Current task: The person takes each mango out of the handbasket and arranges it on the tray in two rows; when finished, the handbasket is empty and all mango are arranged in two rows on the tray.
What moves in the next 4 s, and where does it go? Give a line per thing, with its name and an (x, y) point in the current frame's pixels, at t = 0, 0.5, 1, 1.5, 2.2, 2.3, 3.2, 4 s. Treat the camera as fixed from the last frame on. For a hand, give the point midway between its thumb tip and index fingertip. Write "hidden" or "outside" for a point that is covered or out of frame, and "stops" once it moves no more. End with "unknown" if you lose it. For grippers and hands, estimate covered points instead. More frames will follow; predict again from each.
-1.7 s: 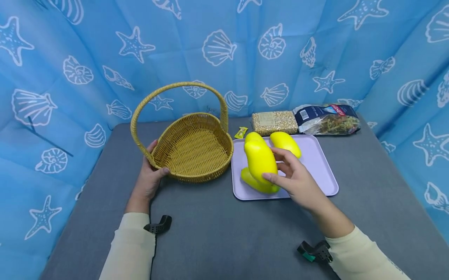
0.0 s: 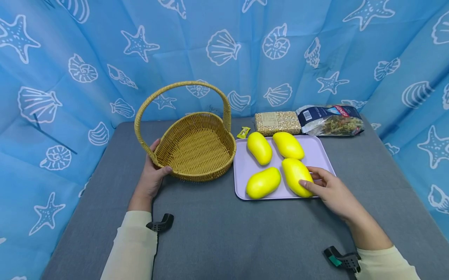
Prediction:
right hand: (306, 175) (307, 174) (311, 170) (276, 177) (257, 189) (258, 189) (263, 185) (263, 181)

